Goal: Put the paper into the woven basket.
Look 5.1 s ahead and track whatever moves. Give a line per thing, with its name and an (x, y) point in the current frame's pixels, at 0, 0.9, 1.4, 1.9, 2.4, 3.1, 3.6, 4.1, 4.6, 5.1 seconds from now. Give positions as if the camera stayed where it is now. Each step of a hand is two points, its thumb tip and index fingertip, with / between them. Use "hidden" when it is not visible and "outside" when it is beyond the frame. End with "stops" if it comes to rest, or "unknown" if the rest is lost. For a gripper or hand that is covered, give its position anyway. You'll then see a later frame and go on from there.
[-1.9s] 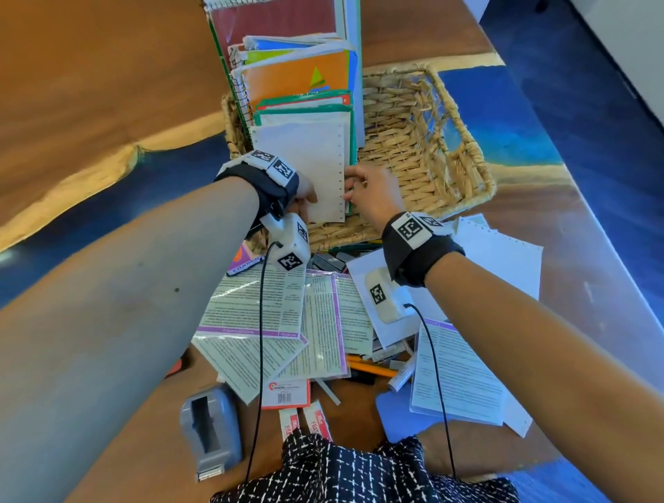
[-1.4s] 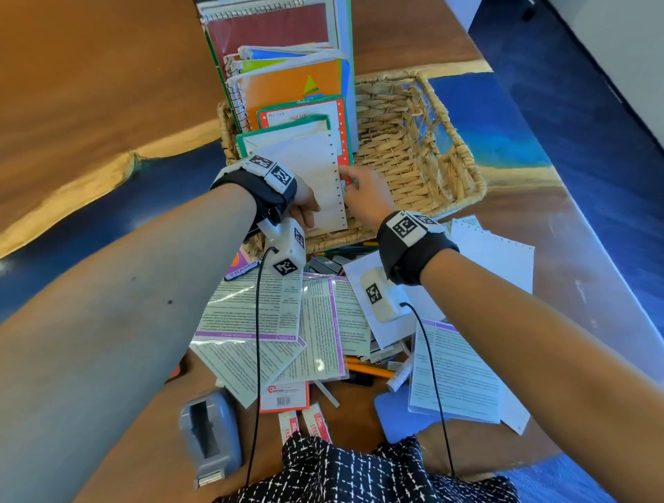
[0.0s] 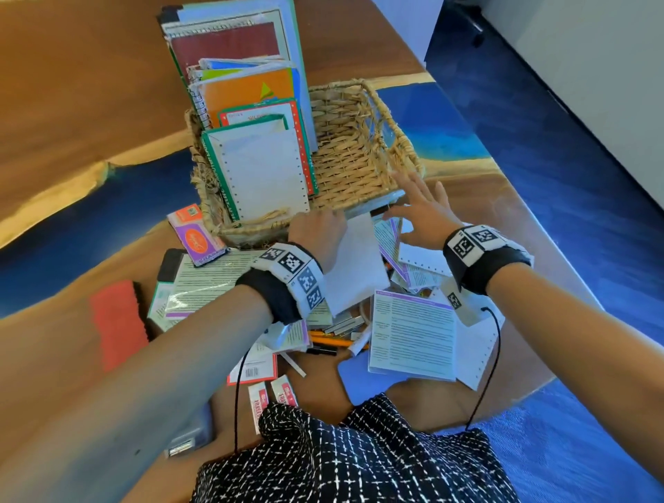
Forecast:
white hole-punched sheet: (427, 255) (435, 239) (345, 197) (277, 160) (262, 161) (264, 180) stops
white hole-punched sheet: (475, 342) (475, 342) (475, 342) (475, 342) (475, 342) (475, 342) (475, 342) (475, 342) (475, 342) (486, 312)
laminated text card with white back: (351, 265) (336, 286) stops
left hand: (330, 239)/(332, 215) (353, 227)/(327, 201) (323, 192)/(318, 184) (263, 172)/(263, 184) (234, 169)/(238, 161) (226, 179)/(219, 144) (236, 192)/(219, 146) (355, 208)/(341, 201) (394, 271)/(383, 186) (392, 267)/(383, 187)
right hand: (397, 236)/(382, 215) (411, 242)/(405, 241) (369, 151)/(351, 141) (312, 142)/(307, 146) (296, 154)/(294, 151) (301, 168)/(301, 170) (307, 183)/(305, 189) (403, 207)/(404, 196) (451, 310)/(465, 271) (441, 276)/(454, 265)

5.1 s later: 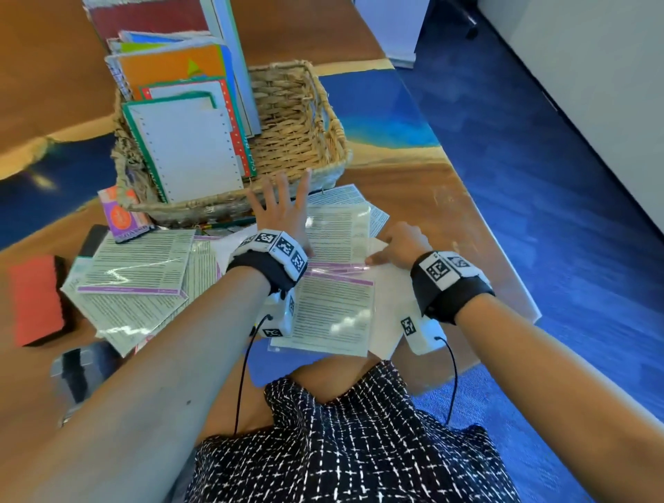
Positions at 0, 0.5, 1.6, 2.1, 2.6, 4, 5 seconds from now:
white hole-punched sheet: (390, 296) (337, 160) (166, 150) (185, 154) (187, 149) (177, 151) (177, 151)
laminated text card with white back: (230, 249) (230, 249) (230, 249) (230, 249) (230, 249) (211, 262) (104, 107)
red and white booklet with green border: (197, 89) (197, 89) (197, 89) (197, 89) (223, 95) (230, 98) (230, 98)
left hand: (316, 251)/(306, 169) (330, 177)/(306, 162) (179, 183)/(173, 188) (205, 200)/(202, 211) (200, 195)/(201, 203) (234, 262)/(223, 215) (109, 78)/(113, 94)
right hand: (363, 261)/(381, 251) (340, 126)/(356, 139) (223, 166)/(223, 161) (230, 167)/(233, 152) (224, 164)/(231, 162) (241, 197)/(239, 196) (202, 151)/(200, 145)

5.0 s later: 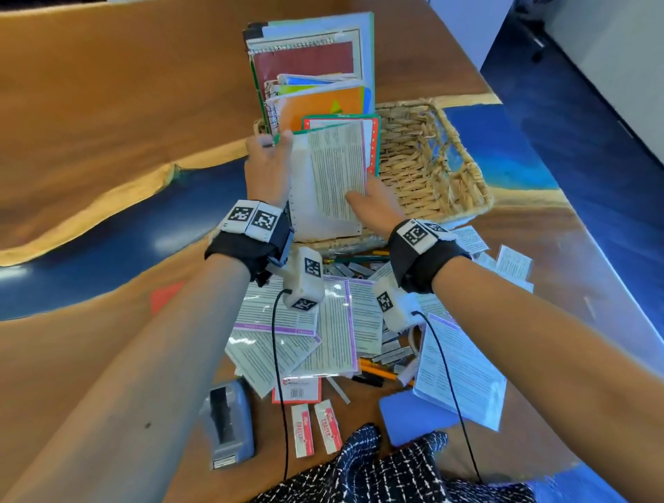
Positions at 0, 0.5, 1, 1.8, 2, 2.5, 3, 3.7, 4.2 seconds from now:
laminated text card with white back: (338, 174) (311, 192) (307, 189) (311, 234) (311, 234) (311, 234) (311, 234) hidden hidden
laminated text card with purple stripe: (270, 308) (270, 308) (270, 308) (284, 308) (295, 314) (331, 255) (330, 170) (320, 192) (318, 191)
left hand: (286, 127)/(277, 139) (297, 185)/(279, 162) (287, 187)/(269, 174) (299, 291)/(235, 276) (291, 291)/(241, 274) (321, 207)/(312, 207) (295, 134)/(283, 141) (318, 225)/(311, 232) (317, 231)/(314, 232)
right hand: (348, 194)/(341, 187) (338, 212)/(350, 204) (336, 206)/(346, 214) (326, 255)/(334, 243) (332, 254)/(333, 242) (341, 232)/(336, 233) (363, 187)/(358, 178) (359, 202)/(357, 204) (353, 209)/(352, 205)

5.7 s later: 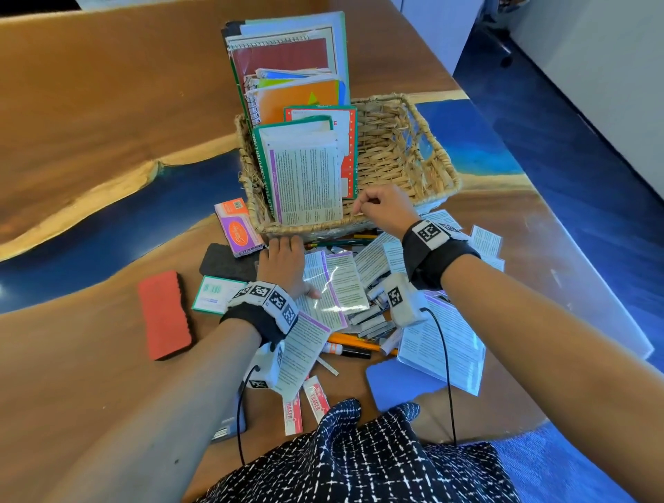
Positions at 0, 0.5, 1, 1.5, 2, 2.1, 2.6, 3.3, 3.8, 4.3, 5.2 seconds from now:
laminated text card with purple stripe: (327, 290) (332, 212) (318, 142) (301, 180) (304, 187) (304, 186) (303, 181) (308, 179) (308, 179) (308, 179) hidden
laminated text card with purple stripe: (353, 282) (353, 282) (353, 282) (353, 282) (353, 282) (353, 282) (353, 282) (339, 281) (341, 257) (335, 230) (306, 176)
left hand: (322, 294)/(295, 244) (337, 168)/(331, 167) (300, 128)/(269, 91) (299, 211)/(290, 222) (305, 220)/(301, 227) (303, 218)/(301, 224) (303, 218)/(302, 219) (340, 302)/(334, 239) (355, 237)/(348, 231) (343, 213)/(336, 226) (307, 196)/(304, 199)
right hand: (365, 204)/(352, 214) (353, 174)/(349, 202) (349, 155)/(340, 146) (327, 181)/(331, 183) (339, 184)/(338, 188) (345, 183)/(335, 189) (341, 188)/(333, 192) (361, 197)/(353, 199) (365, 192)/(356, 193) (362, 179)/(354, 191) (338, 200)/(341, 200)

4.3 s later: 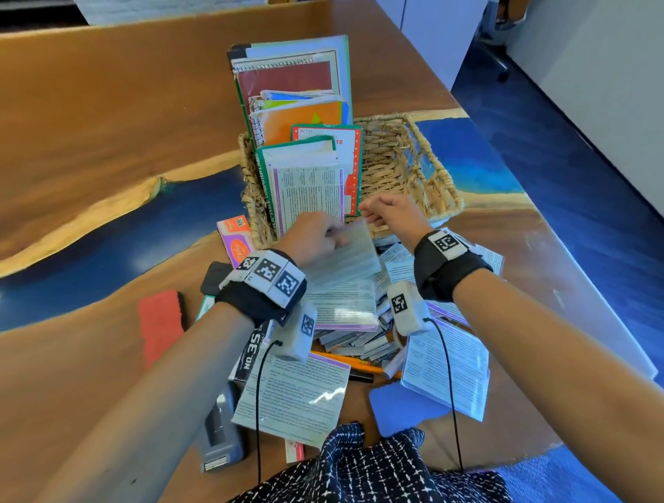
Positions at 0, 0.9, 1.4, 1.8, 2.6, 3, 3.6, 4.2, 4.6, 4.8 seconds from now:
laminated text card with purple stripe: (340, 255) (308, 194) (305, 187) (306, 186) (308, 186) (313, 203) stops
red and white booklet with green border: (345, 149) (345, 149) (345, 149) (347, 143) (306, 131) stops
left hand: (347, 235)/(340, 248) (310, 215)/(307, 220) (312, 226)/(306, 236) (300, 227)/(300, 233) (302, 227)/(301, 235) (357, 237)/(344, 251) (343, 297)/(337, 260) (350, 304)/(341, 269) (336, 336)/(329, 281) (347, 287)/(344, 275)
right hand: (366, 200)/(358, 211) (340, 218)/(344, 219) (341, 209)/(335, 208) (340, 198)/(359, 180) (343, 197)/(337, 187) (371, 205)/(355, 211) (379, 210)/(363, 215) stops

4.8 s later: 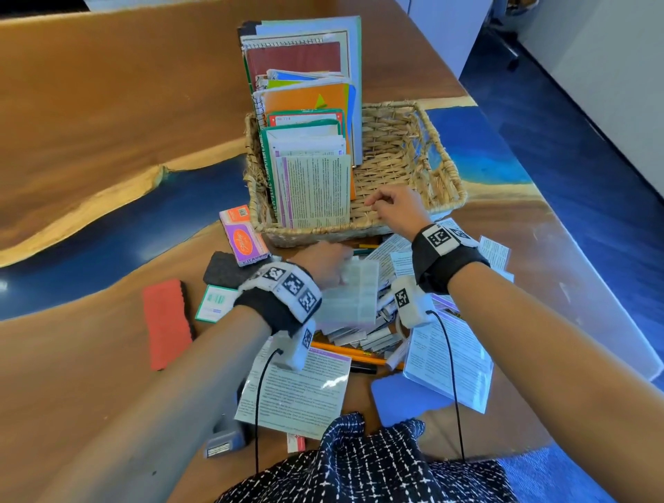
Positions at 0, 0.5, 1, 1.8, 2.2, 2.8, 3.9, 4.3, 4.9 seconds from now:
laminated text card with purple stripe: (342, 295) (321, 148) (312, 192) (311, 185) (308, 187) (315, 189) (313, 193) hidden hidden
laminated text card with purple stripe: hidden (328, 291) (328, 291) (328, 291) (328, 291) (328, 291) (336, 279) (328, 202) (317, 185)
left hand: (349, 277)/(347, 266) (297, 134)/(300, 122) (262, 191)/(243, 173) (312, 205)/(310, 217) (306, 222)/(304, 229) (312, 213)/(310, 222) (324, 257)/(326, 243) (321, 168)/(306, 147) (287, 146)/(289, 140)
right hand: (380, 200)/(364, 205) (351, 169)/(347, 175) (336, 197)/(334, 200) (334, 198)/(344, 189) (350, 188)/(347, 188) (358, 187)/(351, 197) (353, 219)/(346, 217) (339, 184)/(336, 187) (334, 194)/(338, 190)

